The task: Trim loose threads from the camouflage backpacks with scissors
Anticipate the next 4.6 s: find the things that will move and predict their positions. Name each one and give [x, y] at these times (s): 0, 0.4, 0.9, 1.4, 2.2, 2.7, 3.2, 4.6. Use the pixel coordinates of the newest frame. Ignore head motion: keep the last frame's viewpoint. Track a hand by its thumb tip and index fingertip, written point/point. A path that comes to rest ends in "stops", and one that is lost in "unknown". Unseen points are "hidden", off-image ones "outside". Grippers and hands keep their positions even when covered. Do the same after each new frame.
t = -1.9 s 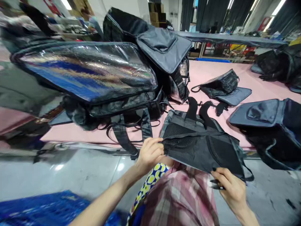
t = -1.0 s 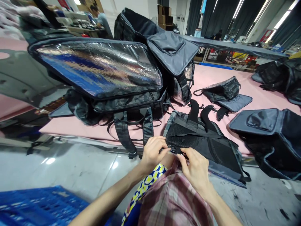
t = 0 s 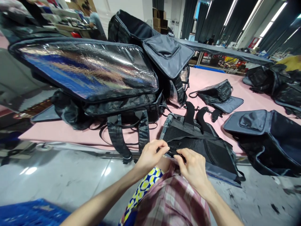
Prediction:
camouflage backpack with gray lining: [200, 146] [199, 143] [200, 149] [196, 149] [203, 147] [200, 112] [192, 137] [194, 147]
small black thread snips: [176, 153] [198, 157] [248, 172] [282, 186] [254, 157] [265, 169] [236, 162] [220, 132]
left hand: [168, 147]/[167, 152] [163, 142]/[165, 144] [179, 150]/[184, 142] [162, 179]/[173, 176] [199, 160]/[202, 158] unknown
right hand: [178, 156]/[177, 155] [195, 157]/[195, 154] [241, 166]/[237, 167] [268, 174]/[261, 174] [252, 151]/[250, 150] [258, 163]/[249, 157] [227, 158]/[227, 153] [214, 130]/[214, 132]

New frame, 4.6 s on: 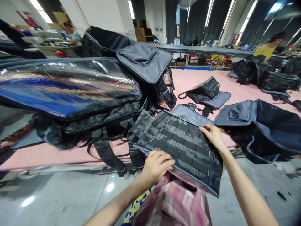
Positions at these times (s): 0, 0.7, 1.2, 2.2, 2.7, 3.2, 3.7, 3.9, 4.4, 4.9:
camouflage backpack with gray lining: [181, 148] [181, 149] [178, 153] [179, 156] [173, 158] [171, 160] stops
small black thread snips: [206, 128] [184, 127] [172, 122] [174, 128] [175, 129] [172, 131] stops
left hand: [172, 165]/[174, 163] [155, 131]/[156, 130] [150, 138]/[152, 138] [161, 131]/[161, 131] [162, 131]/[164, 131] [161, 132]/[164, 133] [161, 133]/[163, 133] stops
right hand: [200, 128]/[201, 129] [181, 129]/[180, 126] [164, 125]/[166, 128] [164, 130]/[165, 132] [175, 131]/[176, 129] [173, 132]/[173, 130] [172, 132]/[172, 130] stops

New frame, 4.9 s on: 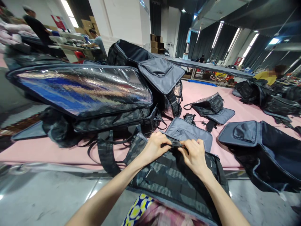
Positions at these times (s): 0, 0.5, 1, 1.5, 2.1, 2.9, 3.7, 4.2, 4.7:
camouflage backpack with gray lining: [178, 176] [176, 178] [175, 178] [176, 179] [176, 178] [174, 180] [174, 180] [174, 181] [166, 170]
small black thread snips: [180, 145] [179, 145] [177, 145] [178, 144] [181, 145] [177, 150] [181, 151] [179, 144] [190, 137]
left hand: [170, 146]/[171, 147] [169, 146]/[170, 146] [169, 146]/[170, 146] [169, 146]/[170, 146] [166, 147]/[168, 150] [165, 151]/[165, 154] [165, 151]/[165, 153] [165, 147]/[166, 151] [143, 135]/[147, 134]
right hand: [180, 147]/[181, 145] [180, 146]/[180, 143] [177, 147]/[178, 144] [180, 147]/[180, 144] [183, 147]/[182, 144] [176, 153]/[175, 151] [178, 152]/[176, 152] [172, 149]/[173, 146] [183, 140]/[182, 137]

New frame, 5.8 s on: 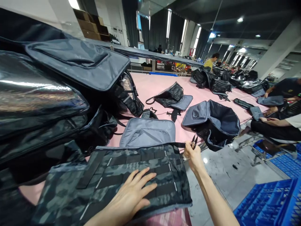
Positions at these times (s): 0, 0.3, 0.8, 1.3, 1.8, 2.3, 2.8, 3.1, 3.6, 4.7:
small black thread snips: [194, 143] [195, 144] [190, 148] [186, 149] [185, 150] [191, 150] [186, 158] [181, 160] [185, 158] [198, 152]
left hand: [144, 199]/[157, 187] [159, 164]/[165, 161] [178, 149]/[180, 149] [176, 149]/[179, 149] [176, 152]/[179, 152] [174, 152]/[176, 152] [173, 155]/[174, 157] [173, 155]/[175, 158] [173, 155]/[175, 158] [167, 159]/[174, 156]
right hand: [187, 141]/[188, 147] [187, 144]/[186, 148] [184, 150]/[186, 145] [186, 151]/[186, 148] [183, 152]/[182, 150] [189, 151]/[187, 148] [187, 158]/[187, 158] [183, 162]/[183, 160] [186, 161]/[185, 160] [193, 154]/[191, 153]

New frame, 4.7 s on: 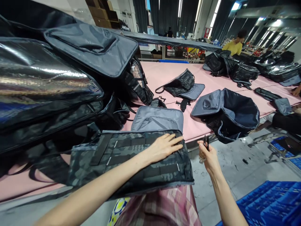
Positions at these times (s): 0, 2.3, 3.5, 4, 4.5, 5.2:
camouflage backpack with gray lining: [139, 160] [173, 166] [157, 145] [149, 151] [148, 159] [148, 164]
small black thread snips: [206, 143] [234, 153] [213, 150] [206, 159] [202, 171] [166, 135]
right hand: [201, 145]/[199, 144] [221, 152]/[222, 153] [207, 150]/[206, 150] [196, 158]/[197, 161] [193, 172]/[196, 179] [167, 137]/[165, 135]

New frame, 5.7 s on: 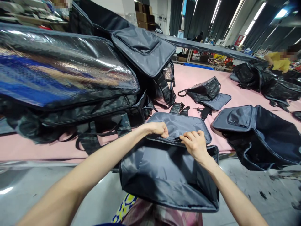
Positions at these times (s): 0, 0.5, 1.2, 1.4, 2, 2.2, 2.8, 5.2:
camouflage backpack with gray lining: [169, 168] [169, 168] [168, 168] [169, 169] [167, 161] [168, 162] [170, 166] [158, 177]
small black thread snips: [180, 139] [177, 139] [175, 139] [177, 139] [200, 122] [182, 134] [220, 143] [216, 158]
left hand: [166, 138]/[167, 139] [165, 139]/[167, 140] [164, 138]/[166, 140] [165, 139]/[166, 140] [166, 135]/[166, 136] [168, 134]/[167, 135] [185, 149]/[186, 148] [176, 173]/[182, 169]
right hand: [182, 139]/[181, 137] [180, 140]/[178, 137] [179, 139]/[177, 138] [180, 138]/[179, 138] [198, 125]/[198, 123] [186, 134]/[184, 132] [214, 144]/[216, 145] [212, 158]/[210, 155]

